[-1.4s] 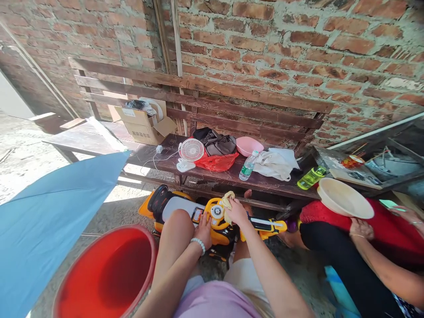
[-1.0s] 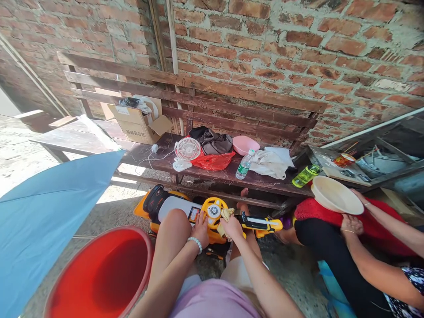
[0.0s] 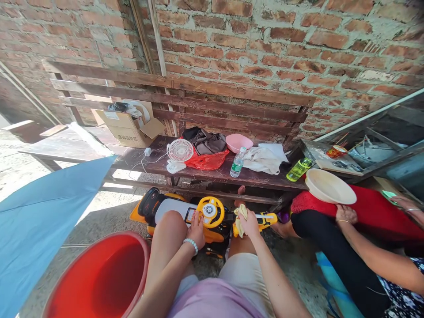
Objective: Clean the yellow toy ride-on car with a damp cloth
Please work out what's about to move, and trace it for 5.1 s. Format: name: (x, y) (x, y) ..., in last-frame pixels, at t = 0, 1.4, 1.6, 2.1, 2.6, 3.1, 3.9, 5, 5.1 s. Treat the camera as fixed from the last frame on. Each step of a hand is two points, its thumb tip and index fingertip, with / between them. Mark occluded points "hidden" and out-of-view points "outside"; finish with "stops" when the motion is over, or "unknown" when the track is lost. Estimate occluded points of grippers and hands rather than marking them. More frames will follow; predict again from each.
pale yellow cloth: (240, 219) (265, 216) (245, 219) (243, 213) (242, 216) (254, 231) (262, 216) (256, 223) (258, 210)
left hand: (202, 238)/(202, 216) (202, 236)/(202, 216) (203, 236)/(202, 216) (202, 237)/(202, 216) (203, 236)/(201, 216) (203, 237)/(202, 215) (199, 235)/(202, 216) (203, 239)/(213, 220) (203, 239)/(213, 220)
right hand: (240, 213)/(238, 210) (264, 221)/(261, 215) (247, 215)/(244, 209) (246, 219)/(242, 213) (242, 220)/(238, 210) (256, 231)/(250, 220) (263, 223)/(258, 214) (256, 217)/(252, 213) (256, 206)/(253, 205)

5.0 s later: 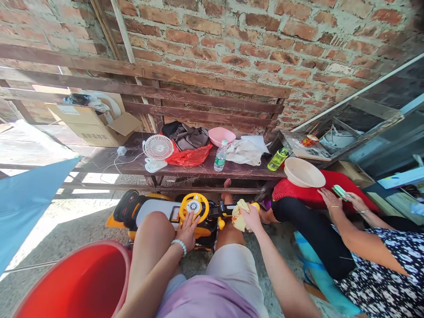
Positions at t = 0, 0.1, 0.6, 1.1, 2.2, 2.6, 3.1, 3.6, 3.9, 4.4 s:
pale yellow cloth: (240, 215) (241, 203) (250, 211) (232, 212) (243, 220) (241, 216) (229, 217) (243, 226) (237, 227) (251, 218)
right hand: (240, 209)/(236, 206) (239, 199)/(237, 198) (243, 205)/(244, 205) (228, 206)/(229, 205) (245, 218)/(247, 211) (241, 223)/(242, 209) (231, 221)/(230, 208) (242, 220)/(240, 207) (234, 220)/(227, 211) (241, 207)/(243, 207)

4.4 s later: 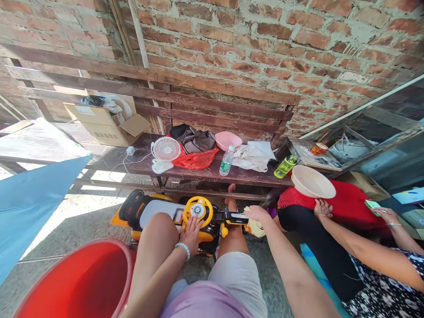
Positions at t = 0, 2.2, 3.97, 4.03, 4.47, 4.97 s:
pale yellow cloth: (255, 225) (203, 247) (211, 258) (206, 252) (219, 213) (219, 217)
right hand: (245, 213)/(248, 213) (198, 236)/(198, 233) (209, 245)/(208, 237) (207, 240)/(205, 228) (214, 224)/(214, 214) (215, 228)/(216, 216)

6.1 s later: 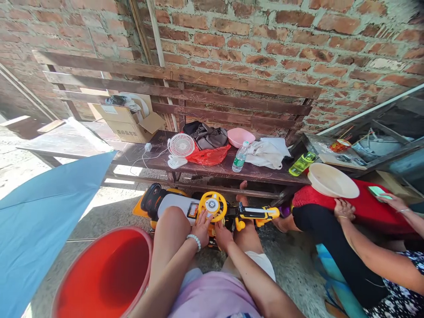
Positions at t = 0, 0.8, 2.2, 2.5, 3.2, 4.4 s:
right hand: (218, 238)/(214, 221) (269, 220)/(266, 216) unknown

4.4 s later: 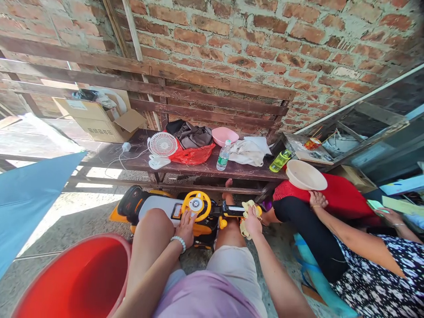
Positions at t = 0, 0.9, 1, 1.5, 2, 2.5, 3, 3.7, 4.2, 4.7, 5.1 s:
pale yellow cloth: hidden (227, 213) (227, 215) (226, 213) (232, 224) (232, 218) (236, 216) (236, 226) (234, 218) (241, 218) (246, 218)

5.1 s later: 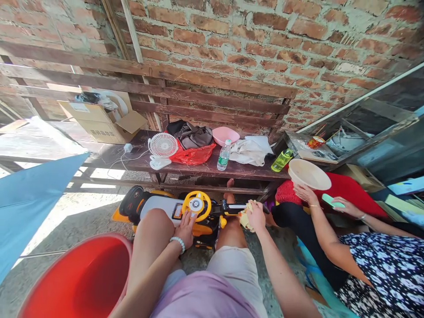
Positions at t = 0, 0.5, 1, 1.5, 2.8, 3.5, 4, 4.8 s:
pale yellow cloth: (246, 218) (248, 222) (240, 222) (253, 224) (234, 216) (230, 204) (229, 216) (198, 226)
left hand: (189, 235)/(196, 215) (189, 235)/(195, 215) (189, 234)/(196, 215) (187, 234)/(196, 215) (191, 237)/(196, 214) (189, 235)/(195, 216) (189, 236)/(196, 215) (197, 226)/(202, 222)
right hand: (249, 210)/(247, 202) (248, 221)/(251, 210) (239, 223)/(235, 218) (254, 226)/(248, 220) (234, 208)/(231, 206) (229, 196)/(228, 192) (226, 209)/(227, 210) (196, 231)/(198, 221)

